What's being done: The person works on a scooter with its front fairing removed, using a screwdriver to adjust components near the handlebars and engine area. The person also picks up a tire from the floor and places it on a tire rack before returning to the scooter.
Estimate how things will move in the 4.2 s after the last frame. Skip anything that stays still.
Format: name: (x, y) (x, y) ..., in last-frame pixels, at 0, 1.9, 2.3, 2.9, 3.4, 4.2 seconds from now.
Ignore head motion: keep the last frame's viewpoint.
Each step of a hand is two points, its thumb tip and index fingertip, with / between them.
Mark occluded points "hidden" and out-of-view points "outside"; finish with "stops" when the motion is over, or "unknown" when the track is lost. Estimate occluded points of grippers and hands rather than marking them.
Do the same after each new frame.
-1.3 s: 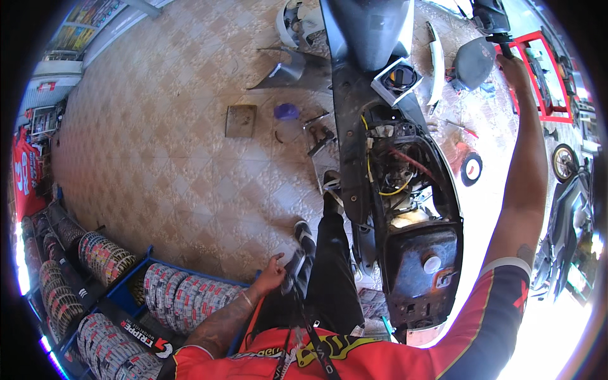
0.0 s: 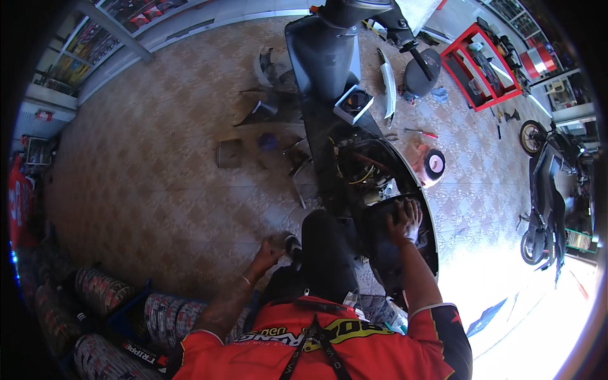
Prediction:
black scooter with panels removed: (359, 157) (358, 174) (355, 165) (357, 164) (354, 158) (359, 150)
left hand: (285, 252)/(274, 238) (283, 283)/(271, 268) (287, 277)/(273, 262) (279, 283)/(268, 269) (285, 279)/(275, 268) (298, 256)/(285, 248)
right hand: (390, 216)/(399, 202) (384, 211)/(394, 206) (380, 213)/(391, 208) (391, 201)/(400, 195) (389, 203)/(399, 196) (389, 212)/(395, 203)

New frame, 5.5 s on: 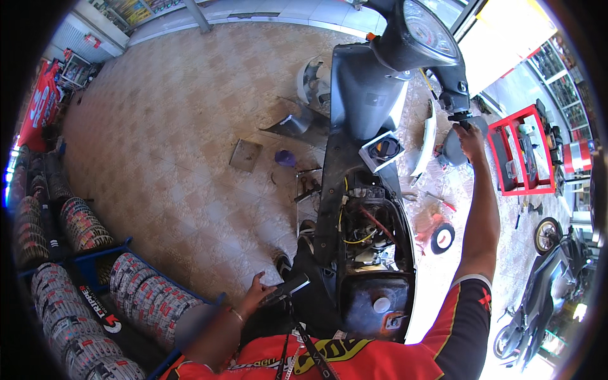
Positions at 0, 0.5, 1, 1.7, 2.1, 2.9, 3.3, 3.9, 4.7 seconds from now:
left hand: (276, 291)/(264, 274) (268, 284)/(257, 270) (275, 276)/(263, 261) (271, 272)/(260, 257) (273, 266)/(263, 251) (258, 283)/(253, 267) (260, 282)/(255, 266) (259, 280)/(252, 263) (277, 272)/(269, 253)
right hand: (457, 128)/(460, 129) (463, 132)/(464, 138) (470, 139)/(473, 143) (476, 136)/(478, 139) (472, 144)/(473, 150) (470, 132)/(470, 143) (470, 131)/(475, 137) (471, 136)/(475, 138) (473, 130)/(476, 136)

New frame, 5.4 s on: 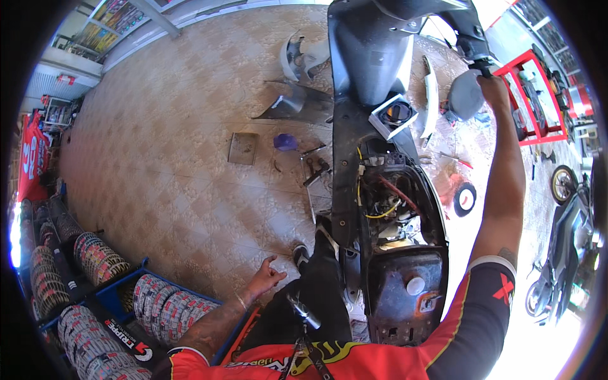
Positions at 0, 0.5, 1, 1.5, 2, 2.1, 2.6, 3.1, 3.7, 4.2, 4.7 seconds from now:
small translucent plastic cap: (278, 265) (280, 263) (290, 260) (275, 273) hidden hidden hidden hidden hidden (272, 277) hidden
left hand: (287, 275)/(276, 259) (287, 271)/(276, 255) (296, 269)/(287, 252) (280, 282)/(271, 266) (278, 286)/(267, 269) (277, 288)/(267, 271) (279, 288)/(268, 270) (282, 289)/(269, 274) (288, 292)/(276, 271) (279, 287)/(265, 271) (285, 293)/(273, 273)
right hand: (478, 76)/(483, 80) (482, 80)/(484, 87) (481, 75)/(486, 76) (464, 85)/(494, 80) (383, 202)/(383, 200) (382, 201)/(382, 200) (384, 201)/(382, 195) (468, 96)/(481, 82) (481, 79)/(483, 87) (483, 83)/(487, 94) (479, 77)/(485, 80)

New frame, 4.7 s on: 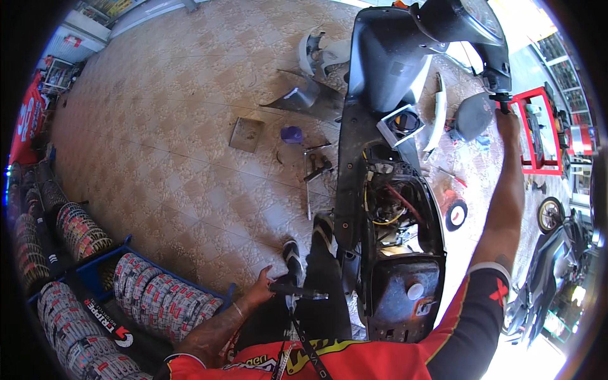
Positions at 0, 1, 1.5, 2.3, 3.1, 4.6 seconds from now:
left hand: (282, 288)/(269, 266) (292, 282)/(284, 258) (285, 277)/(273, 260) (292, 278)/(281, 258) (294, 284)/(283, 263) (287, 282)/(274, 264)

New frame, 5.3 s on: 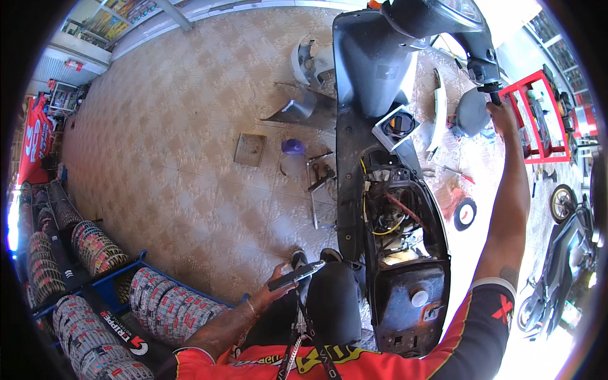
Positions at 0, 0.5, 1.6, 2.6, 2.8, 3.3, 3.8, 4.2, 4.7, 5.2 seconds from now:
left hand: (297, 284)/(285, 263) (297, 285)/(284, 267) (301, 288)/(290, 270) (300, 300)/(289, 283) (301, 293)/(291, 276) (288, 297)/(277, 282) (298, 295)/(292, 282) (300, 289)/(289, 271) (296, 298)/(285, 280) (285, 291)/(277, 269)
right hand: (488, 106)/(490, 113) (485, 100)/(489, 103) (486, 102)/(491, 105) (480, 101)/(487, 108) (485, 97)/(491, 101) (484, 96)/(490, 98) (481, 93)/(487, 99) (480, 96)/(487, 100) (474, 95)/(483, 93) (450, 329)/(457, 331)

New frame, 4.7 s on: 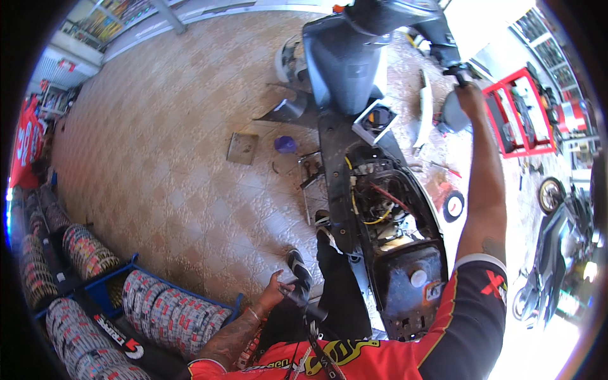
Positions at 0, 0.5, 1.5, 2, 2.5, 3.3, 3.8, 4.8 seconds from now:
black scooter with panels removed: (371, 176) (376, 184) (381, 202) (384, 201) (391, 205) (391, 214) (399, 207) (394, 196)
left hand: (294, 288)/(282, 272) (283, 280)/(274, 260) (278, 313)/(268, 291) (280, 328)/(266, 305) (280, 329)/(270, 306) (277, 327)/(267, 307) (276, 318)/(269, 295) (253, 290)/(241, 268)
right hand: (456, 89)/(465, 87) (447, 313)/(454, 316) (429, 335)/(444, 330) (429, 332)/(443, 327) (440, 316)/(447, 307) (415, 338)/(426, 329) (402, 342)/(411, 335) (493, 162)/(511, 159)

